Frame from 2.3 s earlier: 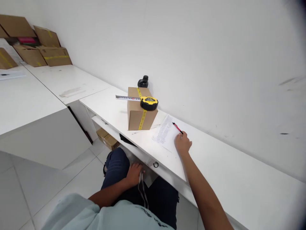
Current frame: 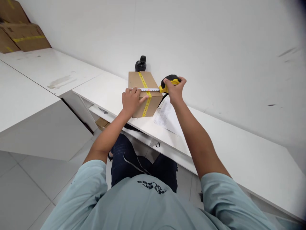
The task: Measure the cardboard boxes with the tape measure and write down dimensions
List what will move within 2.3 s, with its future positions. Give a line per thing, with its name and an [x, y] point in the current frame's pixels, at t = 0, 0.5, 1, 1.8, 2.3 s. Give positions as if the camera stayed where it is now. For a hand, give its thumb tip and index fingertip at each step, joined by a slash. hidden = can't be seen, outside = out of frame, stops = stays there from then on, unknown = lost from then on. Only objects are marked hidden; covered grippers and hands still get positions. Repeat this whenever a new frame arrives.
yellow and black tape measure: hidden [174, 84] [172, 85] [172, 99] [152, 80]
left hand: [146, 97]/[141, 92] [145, 96]/[142, 91] [145, 96]/[142, 91] [143, 98]/[142, 93] [149, 101]/[148, 96]

